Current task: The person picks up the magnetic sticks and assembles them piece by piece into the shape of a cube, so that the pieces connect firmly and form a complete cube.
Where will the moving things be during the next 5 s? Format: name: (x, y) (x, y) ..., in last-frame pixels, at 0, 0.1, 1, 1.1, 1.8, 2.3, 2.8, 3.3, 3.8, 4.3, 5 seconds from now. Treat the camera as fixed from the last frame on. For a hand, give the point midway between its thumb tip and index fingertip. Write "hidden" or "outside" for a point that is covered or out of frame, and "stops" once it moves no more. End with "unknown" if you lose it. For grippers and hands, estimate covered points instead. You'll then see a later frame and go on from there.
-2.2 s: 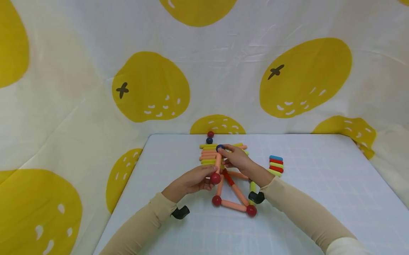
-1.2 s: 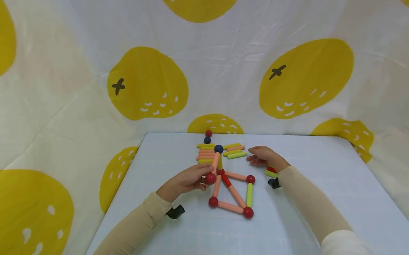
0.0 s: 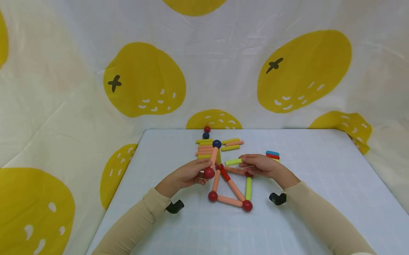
long lime green magnetic stick: (234, 162) (231, 166) (216, 183) (215, 184) (213, 185) (211, 186) (211, 186) (212, 189) (214, 190) (215, 189) (221, 200)
left hand: (213, 165) (213, 165) (213, 165) (213, 165) (212, 165) (212, 164) (213, 167) (215, 170) (216, 174) (212, 168) (212, 164)
right hand: (241, 160) (237, 164) (218, 180) (216, 182) (213, 188) (210, 196) (210, 197) (214, 197) (241, 212) (243, 205) (250, 207)

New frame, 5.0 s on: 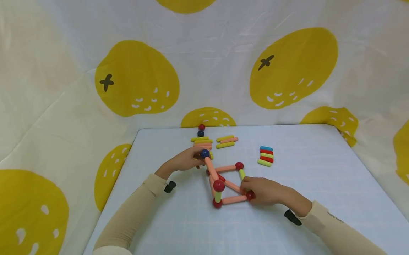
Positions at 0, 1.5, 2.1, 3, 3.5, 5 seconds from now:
magnetic stick and ball frame: (224, 181) (210, 174) (210, 172) (212, 167) stops
long lime green magnetic stick: (218, 196) (227, 174) (228, 174) (228, 168) (229, 169) (231, 170)
short lime green magnetic stick: (265, 163) hidden (264, 163) (260, 163) (247, 169) (208, 172)
left hand: (208, 161) (195, 175) (198, 171) (200, 164) (200, 165) (203, 170)
right hand: (246, 201) (230, 157) (271, 162) (263, 161) (251, 167) (208, 171)

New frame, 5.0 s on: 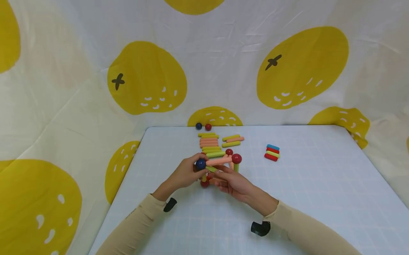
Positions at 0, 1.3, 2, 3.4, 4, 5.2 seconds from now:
long yellow magnetic stick: (231, 144) (231, 144) (227, 143) (241, 142) (254, 174) (227, 178)
right hand: (213, 169) (249, 149) (235, 142) (250, 142) (267, 177) (237, 181)

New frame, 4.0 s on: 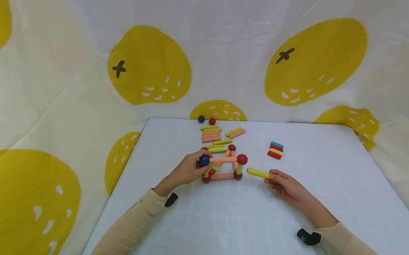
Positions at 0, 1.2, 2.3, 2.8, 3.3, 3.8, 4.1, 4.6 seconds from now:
long lime green magnetic stick: (240, 169) (240, 169) (239, 163) (239, 163) (239, 164) (238, 163) (238, 165) (229, 185)
short lime green magnetic stick: (215, 167) (215, 167) (214, 165) (214, 165) (215, 166) (215, 167) (214, 166) (205, 165)
long yellow magnetic stick: (259, 174) (230, 175) (227, 170) (228, 169) (228, 170) (228, 169) (228, 170) (218, 179)
left hand: (212, 165) (211, 164) (211, 164) (212, 165) (211, 167) (211, 175) (208, 176) (203, 172)
right hand: (270, 175) (239, 178) (227, 170) (230, 174) (237, 174) (234, 174) (236, 176) (229, 198)

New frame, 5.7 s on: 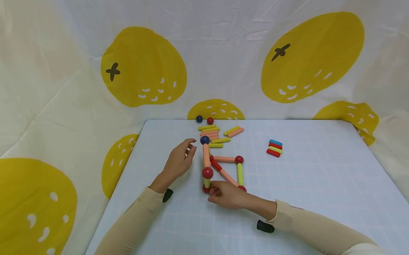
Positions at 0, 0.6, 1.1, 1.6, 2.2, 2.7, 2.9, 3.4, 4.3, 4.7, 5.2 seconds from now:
long yellow magnetic stick: (221, 140) (221, 140) (221, 140) (220, 138) (223, 140) (225, 167) (225, 167) (224, 171) stops
left hand: (197, 147) (213, 174) (212, 172) (211, 172) (211, 172) (210, 172) (210, 172) (212, 176) stops
right hand: (206, 198) (219, 176) (228, 142) (218, 145) (233, 139) (236, 164) (234, 166) (234, 171) (239, 170) (254, 140) (241, 116)

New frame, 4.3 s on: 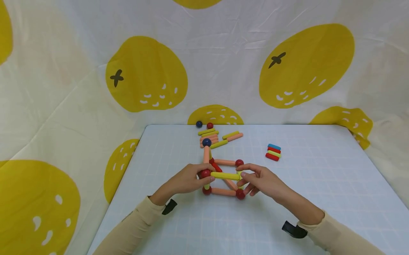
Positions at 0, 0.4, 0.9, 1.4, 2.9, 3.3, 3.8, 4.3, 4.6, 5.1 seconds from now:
red magnetic ball: (210, 125) (210, 125) (210, 125) (210, 125) (228, 132) (245, 162) (244, 174) stops
right hand: (239, 173) (253, 144) (240, 121) (221, 122) (226, 133) (243, 163) (242, 175) (243, 176) (250, 163) (253, 139)

